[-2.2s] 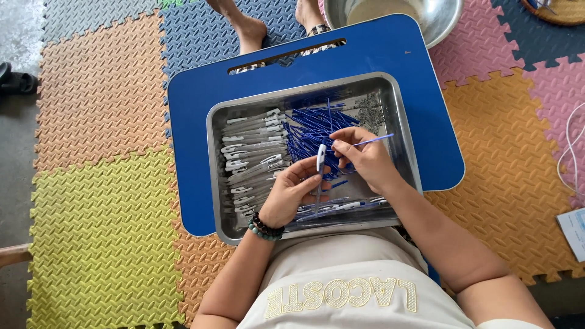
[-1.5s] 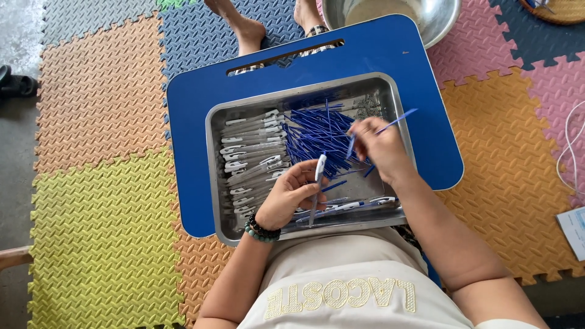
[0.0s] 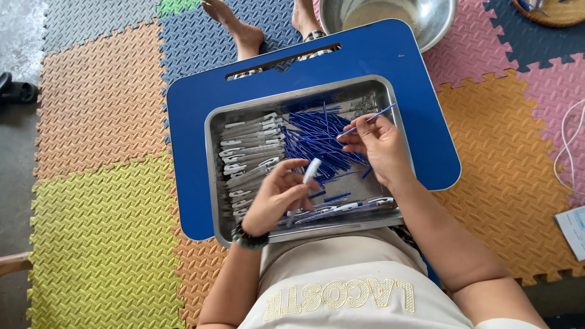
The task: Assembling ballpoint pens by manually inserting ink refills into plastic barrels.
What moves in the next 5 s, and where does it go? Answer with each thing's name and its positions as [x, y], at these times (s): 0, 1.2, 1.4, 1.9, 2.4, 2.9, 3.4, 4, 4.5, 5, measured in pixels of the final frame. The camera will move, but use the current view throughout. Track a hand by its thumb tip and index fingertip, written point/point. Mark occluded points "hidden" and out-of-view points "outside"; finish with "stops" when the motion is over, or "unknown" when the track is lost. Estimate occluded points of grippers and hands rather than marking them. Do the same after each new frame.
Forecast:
clear pen barrel with white clip: hidden hidden hidden [320, 171] [300, 145] [309, 178] [312, 173] [312, 170] [312, 168] [308, 166]
clear pen barrel with white clip: hidden [328, 198] [330, 181] stops
blue ink refill: [367, 121] [389, 104] [389, 105] [391, 102] [352, 118] [351, 128] [346, 147] [343, 156] [341, 160] [347, 125]
left hand: [305, 187]/[304, 161] [310, 211]/[304, 200] [314, 188]/[308, 182] [310, 173]/[307, 173] [300, 153]/[291, 140] [308, 164]/[305, 142] [304, 164]/[305, 145] [309, 165]/[309, 144] [310, 165]/[307, 143] [305, 162]/[303, 141]
right hand: [362, 117]/[356, 124] [380, 103]/[375, 103] [378, 104]/[374, 103] [382, 102]/[376, 104] [339, 123]/[339, 122] [329, 138]/[333, 135] [320, 156]/[328, 151] [317, 162]/[325, 158] [314, 162]/[322, 160] [327, 149]/[335, 130]

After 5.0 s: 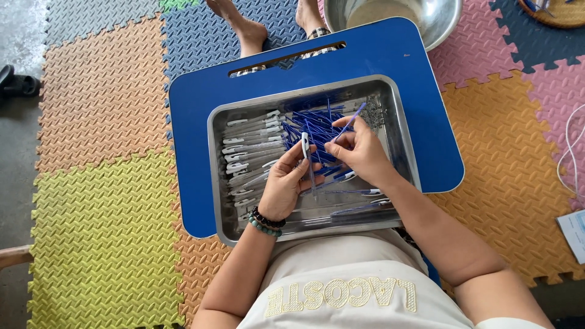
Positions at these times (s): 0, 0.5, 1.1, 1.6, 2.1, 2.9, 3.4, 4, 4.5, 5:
clear pen barrel with white clip: [309, 164] [322, 175] [317, 180] [317, 184] [313, 186] hidden hidden hidden hidden hidden
clear pen barrel with white clip: [335, 181] [335, 181] [335, 181] [335, 181] [335, 181] [335, 181] [335, 181] [341, 178] [328, 161] [310, 167]
blue ink refill: hidden hidden hidden [338, 139] [348, 130] [386, 92] [391, 92] [388, 93] [387, 101] [349, 142]
left hand: [306, 161]/[304, 139] [320, 173]/[322, 152] [315, 175]/[318, 156] [317, 178]/[321, 156] [315, 179]/[317, 154] [277, 204]/[280, 202] [287, 191]/[287, 182] [337, 188]/[333, 177] [326, 163]/[327, 150] [307, 165]/[307, 147]
right hand: [328, 147]/[336, 128] [328, 139]/[330, 146] [334, 130]/[333, 130] [348, 117]/[342, 124] [353, 119]/[346, 125] [385, 88]/[381, 91] [391, 86]/[384, 91] [385, 93]/[382, 97] [368, 103]/[370, 104] [327, 153]/[331, 148]

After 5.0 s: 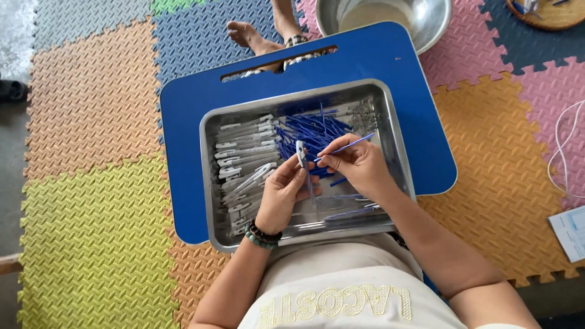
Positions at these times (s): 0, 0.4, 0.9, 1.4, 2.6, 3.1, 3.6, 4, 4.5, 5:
clear pen barrel with white clip: [306, 174] [312, 173] [313, 174] [309, 174] [308, 184] [313, 192] [246, 172] [243, 181] stops
clear pen barrel with white clip: [346, 196] [346, 196] [346, 196] [346, 196] [346, 196] [346, 196] [346, 196] [346, 196] [336, 177] [312, 169]
blue ink refill: [345, 147] [345, 156] [343, 165] [352, 143] hidden hidden hidden hidden hidden hidden
blue ink refill: hidden hidden hidden hidden [318, 129] [332, 123] [384, 98] [384, 99] [390, 98] [340, 145]
left hand: [303, 170]/[302, 152] [310, 174]/[308, 153] [312, 176]/[307, 155] [308, 174]/[306, 155] [309, 181]/[313, 162] [314, 187]/[313, 160] [243, 172]/[252, 163] [317, 180]/[323, 173] [333, 181]/[339, 175] [312, 173]/[309, 152]
right hand: [323, 158]/[327, 153] [319, 164]/[327, 159] [317, 167]/[326, 166] [327, 153]/[332, 137] [345, 99]/[341, 105] [332, 119]/[327, 127] [378, 102]/[377, 103] [377, 102]/[377, 101] [380, 100]/[380, 100] [317, 158]/[327, 150]

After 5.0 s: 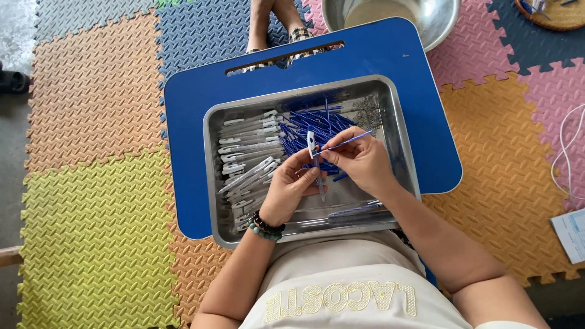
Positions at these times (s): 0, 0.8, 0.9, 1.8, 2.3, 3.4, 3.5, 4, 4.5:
clear pen barrel with white clip: [317, 165] [318, 166] [318, 165] [330, 181] [327, 186] [306, 181] [305, 180] [302, 179] [312, 182]
blue ink refill: [345, 143] [347, 153] [348, 157] hidden hidden hidden hidden hidden hidden
blue ink refill: hidden hidden hidden hidden hidden [334, 138] [330, 140] [342, 130] [353, 127]
short blue pen plunger: hidden hidden hidden [334, 146] [361, 132] hidden hidden hidden hidden
left hand: [316, 170]/[313, 149] [318, 171]/[313, 151] [318, 170]/[312, 151] [329, 185]/[329, 163] [327, 191]/[330, 169] [305, 167]/[309, 162] [304, 167]/[309, 161] [301, 164]/[307, 160] [311, 169]/[309, 146]
right hand: [322, 155]/[332, 147] [321, 156]/[336, 156] [321, 156]/[336, 158] [329, 137]/[334, 144] [369, 107]/[363, 114] [344, 123]/[330, 134] [335, 136]/[324, 143] [350, 123]/[344, 126] [355, 120]/[350, 127]

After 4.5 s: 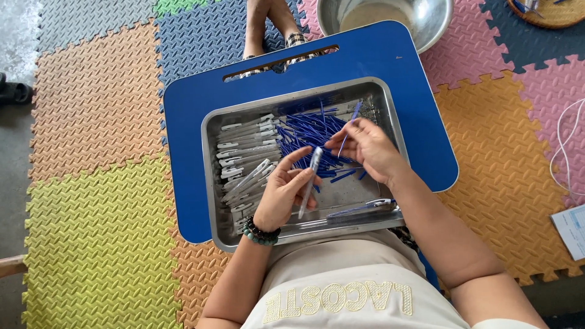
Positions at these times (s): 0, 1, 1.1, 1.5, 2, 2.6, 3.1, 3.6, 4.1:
clear pen barrel with white clip: [309, 183] [247, 164] [248, 175] hidden hidden hidden hidden hidden hidden
clear pen barrel with white clip: [360, 208] [360, 208] [360, 208] [360, 208] [360, 208] [340, 184] [306, 169] stops
blue ink refill: [349, 128] [365, 110] [365, 112] [365, 107] [373, 102] [393, 108] [346, 143] [342, 155] [338, 170]
left hand: [308, 170]/[307, 148] [249, 170]/[250, 157] [245, 174]/[250, 166] [262, 183]/[274, 172] [274, 191]/[276, 167] [340, 190]/[345, 181] [303, 166]/[305, 146] [309, 171]/[312, 151] [308, 172]/[309, 149]
right hand: [351, 122]/[346, 129] [363, 115]/[368, 112] [360, 116]/[366, 114] [360, 117]/[365, 117] [365, 112]/[371, 113] [372, 109]/[376, 103] [322, 149]/[328, 146] [313, 162]/[323, 158] [310, 163]/[318, 164]

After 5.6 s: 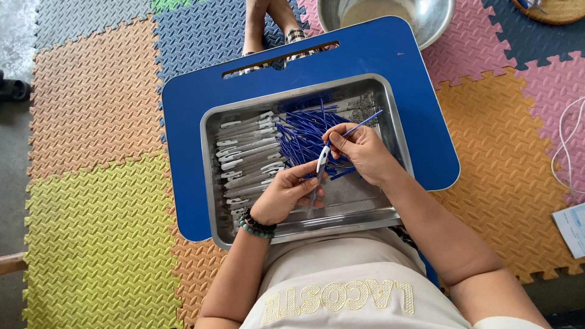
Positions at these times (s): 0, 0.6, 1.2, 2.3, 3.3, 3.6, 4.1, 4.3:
clear pen barrel with white clip: [318, 177] [316, 185] [313, 186] [288, 204] hidden hidden hidden hidden
blue ink refill: [358, 126] [372, 123] [361, 135] hidden hidden hidden hidden hidden
blue ink refill: hidden hidden hidden [318, 154] [381, 82] [387, 72] hidden hidden
left hand: [315, 180]/[319, 160] [312, 186]/[319, 164] [310, 187]/[317, 165] [288, 188]/[297, 174] [290, 219]/[275, 170] [288, 215]/[275, 169] [294, 220]/[276, 158] [291, 216]/[277, 157]
right hand: [331, 132]/[326, 134] [347, 122]/[337, 124] [325, 144]/[327, 146] [331, 137]/[321, 140] [382, 74]/[383, 81] [386, 67]/[384, 74] [322, 163]/[320, 133] [328, 178]/[317, 152]

